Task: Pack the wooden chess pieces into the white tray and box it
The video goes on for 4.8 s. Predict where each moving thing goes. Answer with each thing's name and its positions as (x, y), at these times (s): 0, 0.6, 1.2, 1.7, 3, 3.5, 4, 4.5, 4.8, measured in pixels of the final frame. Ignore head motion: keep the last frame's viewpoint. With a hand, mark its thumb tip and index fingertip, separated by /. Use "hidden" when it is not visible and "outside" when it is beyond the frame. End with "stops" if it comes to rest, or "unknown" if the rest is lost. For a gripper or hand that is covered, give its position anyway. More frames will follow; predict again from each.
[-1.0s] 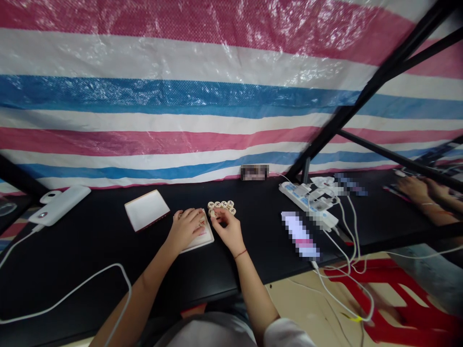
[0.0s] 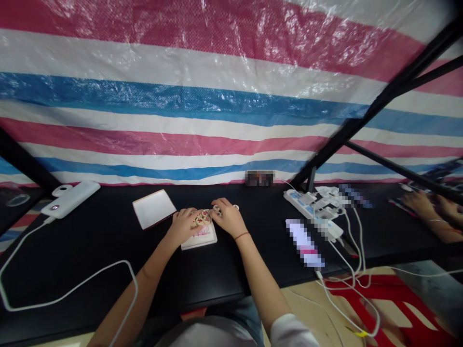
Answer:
round wooden chess piece: (216, 209) (215, 206) (194, 213) (202, 210) (191, 233) (185, 232) stops
left hand: (200, 225)/(202, 212) (198, 220)/(196, 204) (190, 220)/(192, 213) (193, 233)/(192, 235) (181, 220)/(182, 221) (175, 224)/(180, 222) (176, 223)/(179, 222) (177, 220)/(179, 219) (179, 218)/(182, 216)
right hand: (213, 211)/(210, 206) (214, 207)/(213, 203) (192, 216)/(191, 211) (202, 210)/(201, 208) (195, 239)/(192, 234) (187, 237)/(188, 231) (195, 228)/(196, 226) (220, 209)/(220, 205) (215, 205)/(215, 199)

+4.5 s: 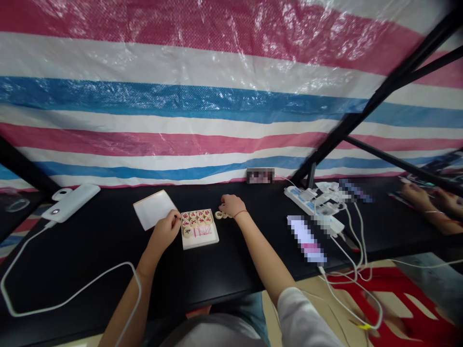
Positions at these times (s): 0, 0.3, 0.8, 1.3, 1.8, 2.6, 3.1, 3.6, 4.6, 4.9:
round wooden chess piece: (223, 205) (220, 201) (195, 215) (205, 210) (210, 207) (201, 229) (194, 229) (194, 230) hidden hidden
round wooden chess piece: (231, 206) (231, 206) (231, 206) (231, 206) (231, 206) (231, 206) (231, 206) (231, 206) (227, 202) (207, 210)
left hand: (179, 220)/(180, 220) (180, 218)/(183, 217) (194, 224)/(196, 216) (192, 223)/(190, 225) (197, 230)/(199, 231) (189, 229)/(190, 230) (187, 234)/(189, 228) (191, 234)/(190, 227) (201, 231)/(200, 211) (203, 218)/(206, 210)
right hand: (222, 208)/(221, 204) (216, 204)/(216, 198) (193, 220)/(195, 211) (207, 210)/(208, 208) (210, 207)/(211, 206) (204, 236)/(199, 231) (196, 234)/(193, 230) (197, 233)/(195, 227) (224, 203)/(222, 198) (203, 214)/(204, 207)

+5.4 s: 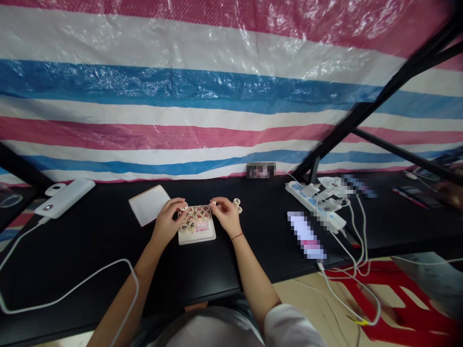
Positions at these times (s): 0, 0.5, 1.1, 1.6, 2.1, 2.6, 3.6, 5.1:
round wooden chess piece: (213, 203) (216, 203) (211, 223) (203, 227) (200, 225) hidden hidden hidden
round wooden chess piece: (237, 201) (237, 201) (237, 201) (237, 201) (237, 201) (236, 202) (205, 204) (223, 204)
left hand: (186, 209)/(187, 206) (206, 232)/(205, 231) (199, 231)/(204, 222) (196, 232)/(203, 219) (195, 231)/(202, 219) (199, 231)/(206, 225) (204, 212)/(207, 206) (209, 230)/(210, 227)
right hand: (211, 205)/(212, 201) (213, 204)/(214, 201) (207, 226)/(204, 222) (201, 231)/(203, 227) (201, 228)/(201, 223) (232, 200)/(235, 200) (203, 205)/(203, 203) (218, 206)/(222, 202)

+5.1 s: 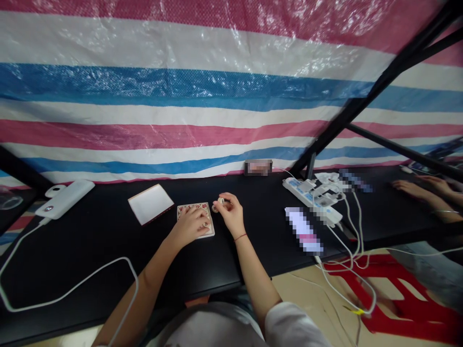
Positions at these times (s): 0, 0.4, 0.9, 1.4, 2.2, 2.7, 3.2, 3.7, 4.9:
round wooden chess piece: (221, 201) (208, 222) (206, 221) (207, 221) hidden hidden hidden hidden hidden
round wooden chess piece: (214, 208) (214, 208) (214, 208) (215, 209) (196, 220) (195, 223) (192, 229) (182, 235) hidden
round wooden chess piece: (222, 207) (222, 207) (222, 207) (222, 207) (222, 207) (222, 207) (222, 207) (222, 207) (194, 214)
left hand: (207, 227)/(208, 224) (191, 226)/(193, 222) (191, 227)/(193, 226) (184, 229)/(181, 231) (187, 227)/(190, 218) (183, 237)/(185, 234) (186, 241)/(185, 231) (187, 242)/(187, 231) (188, 222)/(189, 214)
right hand: (215, 203)/(219, 199) (206, 226)/(209, 224) (206, 225)/(204, 222) (217, 213)/(209, 206) (190, 225)/(190, 217) (193, 227)/(195, 221) (186, 237)/(189, 228) (191, 234)/(187, 234) (190, 220)/(192, 212)

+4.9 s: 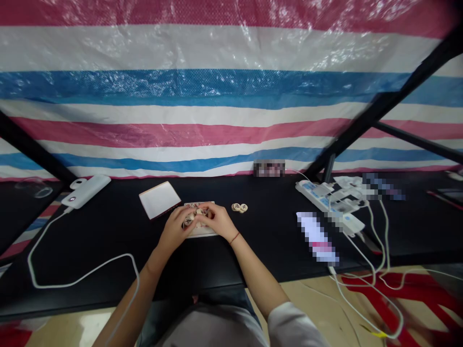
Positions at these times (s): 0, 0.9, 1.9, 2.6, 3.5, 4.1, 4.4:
round wooden chess piece: (200, 212) (211, 211) hidden hidden hidden hidden hidden
round wooden chess piece: (236, 206) (236, 206) hidden (232, 209) (213, 224) (205, 229) (205, 230)
left hand: (194, 219)/(195, 211) (200, 235)/(198, 232) (196, 232)/(199, 228) (196, 231)/(199, 226) (203, 237)/(206, 230) (201, 236)/(202, 227) (201, 236)/(204, 228)
right hand: (196, 217)/(199, 210) (206, 215)/(209, 209) (225, 211)/(221, 203) (230, 211)/(227, 206) (213, 229)/(208, 223) (204, 234)/(205, 234) (222, 212)/(220, 208)

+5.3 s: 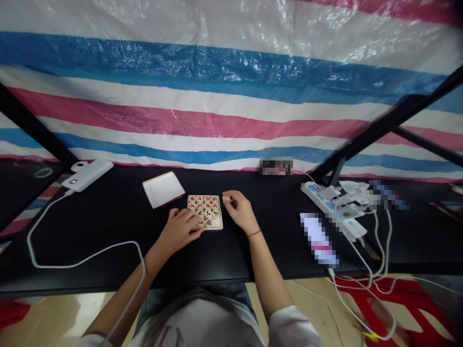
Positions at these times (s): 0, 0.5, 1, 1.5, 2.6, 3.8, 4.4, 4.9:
box lid, yellow printed with white inside: (163, 190) (163, 190) (163, 190) (163, 190) (163, 190) (201, 196) (202, 198) (203, 209)
round wooden chess piece: (228, 199) (218, 201) (231, 193) (230, 195) (217, 222) hidden hidden hidden
left hand: (200, 227)/(200, 223) (212, 207)/(215, 200) (214, 219)/(220, 217) (220, 227)/(217, 226) (204, 226)/(209, 217) (177, 193)/(175, 185) (186, 196)/(184, 189) (187, 211)/(186, 204)
right hand: (226, 200)/(222, 196) (213, 207)/(214, 199) (228, 194)/(228, 190) (226, 200)/(228, 193) (218, 229)/(215, 225) (219, 200)/(220, 190) (215, 199)/(216, 187) (216, 209)/(216, 198)

